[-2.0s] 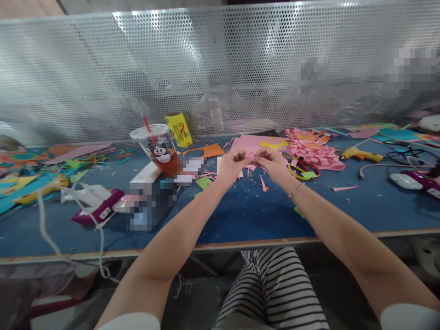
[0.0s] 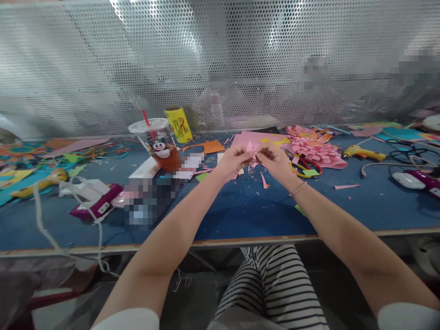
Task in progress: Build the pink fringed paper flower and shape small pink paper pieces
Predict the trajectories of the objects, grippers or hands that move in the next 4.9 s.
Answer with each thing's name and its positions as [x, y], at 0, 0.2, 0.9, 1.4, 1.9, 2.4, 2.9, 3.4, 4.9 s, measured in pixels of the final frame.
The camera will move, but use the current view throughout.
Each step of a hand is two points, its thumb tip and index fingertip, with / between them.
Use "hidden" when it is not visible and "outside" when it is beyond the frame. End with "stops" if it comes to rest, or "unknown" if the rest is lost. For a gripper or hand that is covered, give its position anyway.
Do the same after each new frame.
right hand: [257, 155]/[258, 155] [257, 154]/[257, 155] [261, 155]/[255, 155] [262, 159]/[252, 154] [259, 161]/[249, 150] [257, 153]/[255, 157] [258, 156]/[259, 162] [256, 154]/[260, 161] [256, 156]/[253, 155]

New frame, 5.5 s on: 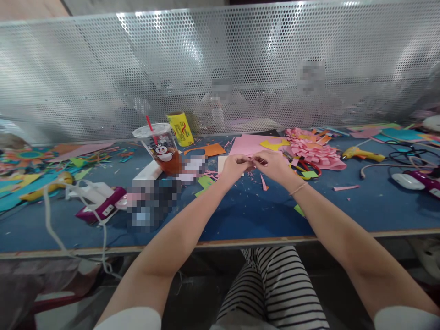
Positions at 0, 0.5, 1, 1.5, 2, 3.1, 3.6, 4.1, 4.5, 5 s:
small folded pink paper piece: [250, 160] [251, 160] [251, 160] [252, 160] [251, 161] [251, 156] [252, 160] [251, 166] [251, 174] [252, 174]
left hand: [255, 163]/[253, 163] [251, 165]/[251, 163] [254, 166]/[253, 165] [252, 164]/[253, 164] [254, 166]/[254, 167] [253, 157]/[251, 157] [255, 164]/[252, 162] [251, 170]/[252, 171] [249, 184]/[249, 185] [250, 186]/[249, 184]
right hand: [255, 162]/[251, 161] [257, 163]/[252, 164] [257, 165]/[254, 165] [258, 165]/[252, 166] [256, 164]/[254, 166] [254, 159]/[253, 158] [256, 161]/[254, 162] [257, 168]/[252, 170] [257, 182]/[256, 184] [256, 183]/[255, 184]

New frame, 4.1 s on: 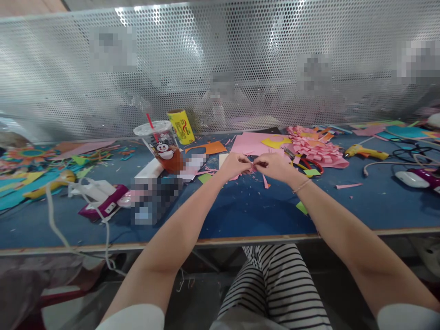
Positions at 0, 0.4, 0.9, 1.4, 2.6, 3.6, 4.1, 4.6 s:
small folded pink paper piece: [252, 164] [253, 171] [253, 172] [252, 173] [252, 176] [254, 183] [255, 185] [258, 189]
left hand: [252, 167]/[254, 169] [250, 182]/[250, 183] [251, 184]/[250, 182] [250, 183]/[252, 183] [247, 185]/[251, 186] [247, 186]/[251, 189] [255, 187]/[252, 188] [251, 173]/[251, 176]
right hand: [258, 166]/[254, 168] [259, 180]/[257, 182] [257, 181]/[257, 182] [256, 180]/[256, 183] [261, 185]/[260, 190] [267, 186]/[265, 192] [265, 169]/[257, 170] [281, 154]/[273, 156]

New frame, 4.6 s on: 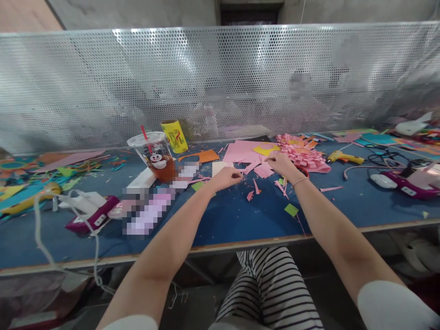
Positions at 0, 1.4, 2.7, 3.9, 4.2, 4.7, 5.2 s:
left hand: [243, 180]/[243, 183] [232, 171]/[239, 169] [217, 164]/[220, 163] [228, 177]/[226, 175] [225, 175]/[226, 174] [225, 169]/[227, 168] [234, 171]/[231, 167]
right hand: [270, 162]/[264, 163] [271, 169]/[265, 168] [267, 163]/[268, 168] [276, 164]/[272, 156] [272, 163]/[267, 161] [259, 174]/[258, 172] unknown

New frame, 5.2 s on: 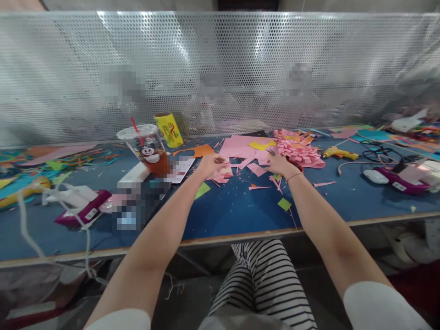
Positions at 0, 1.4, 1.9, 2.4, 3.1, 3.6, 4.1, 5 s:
small pink paper cutout: [226, 163] [242, 162] [239, 173] [240, 164] [240, 162] [241, 160] [240, 158] [243, 161]
left hand: [228, 166]/[226, 162] [242, 173]/[240, 166] [232, 180]/[234, 179] [237, 170]/[236, 166] [240, 165]/[238, 162] [241, 161]/[238, 163] [240, 161]/[238, 162] [241, 165]/[241, 160]

